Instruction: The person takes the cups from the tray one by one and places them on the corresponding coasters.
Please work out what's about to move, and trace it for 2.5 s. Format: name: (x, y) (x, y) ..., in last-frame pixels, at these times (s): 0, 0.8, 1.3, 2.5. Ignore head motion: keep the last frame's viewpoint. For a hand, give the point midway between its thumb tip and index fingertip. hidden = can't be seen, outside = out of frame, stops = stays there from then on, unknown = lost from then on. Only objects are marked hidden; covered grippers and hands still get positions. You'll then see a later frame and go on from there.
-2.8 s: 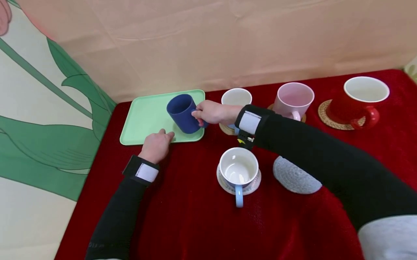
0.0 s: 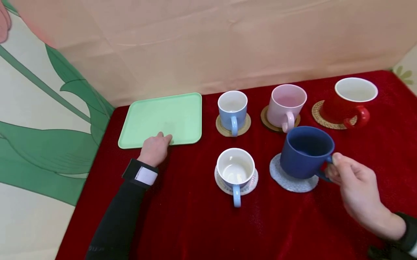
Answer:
dark blue mug: (306, 152) (303, 161) (304, 160) hidden
right hand: (347, 167) (332, 180) (331, 186) unknown

